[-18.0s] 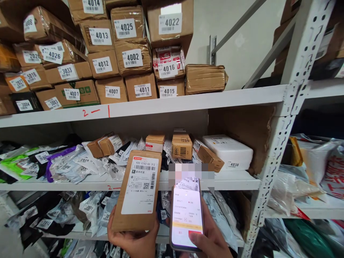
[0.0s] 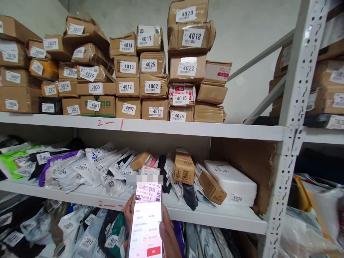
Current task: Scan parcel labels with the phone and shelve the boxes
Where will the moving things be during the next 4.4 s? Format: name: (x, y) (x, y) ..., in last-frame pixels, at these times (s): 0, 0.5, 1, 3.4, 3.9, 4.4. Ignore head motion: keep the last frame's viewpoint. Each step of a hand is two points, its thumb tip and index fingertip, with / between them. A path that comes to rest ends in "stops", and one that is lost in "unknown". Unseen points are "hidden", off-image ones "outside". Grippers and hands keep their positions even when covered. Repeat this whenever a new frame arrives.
smartphone: (147, 221) (148, 225) (162, 237) hidden hidden (269, 192)
small brown cardboard box: hidden hidden (142, 195) (204, 52) (211, 54) (211, 54)
right hand: (162, 220)/(154, 200) (155, 246)/(153, 201) outside/(169, 211) unknown

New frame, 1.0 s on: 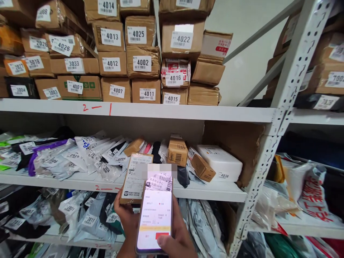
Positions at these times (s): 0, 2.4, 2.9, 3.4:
smartphone: (156, 211) hidden hidden (252, 168)
small brown cardboard box: (137, 178) (201, 21) (209, 24) (209, 24)
left hand: (144, 198)/(122, 189) (233, 29)/(229, 24) unknown

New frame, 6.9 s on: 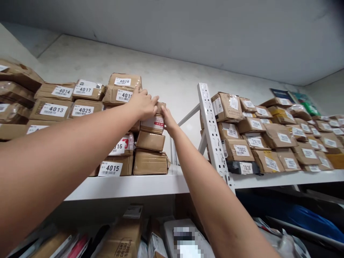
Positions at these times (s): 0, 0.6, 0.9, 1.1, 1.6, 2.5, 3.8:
left hand: (158, 106)/(156, 99) (143, 106)/(146, 103) (143, 108)/(143, 98) (144, 113)/(145, 97) (143, 125)/(145, 106) (131, 128)/(137, 114) (113, 132)/(119, 120)
right hand: (161, 105)/(159, 105) (157, 111)/(158, 108) unknown

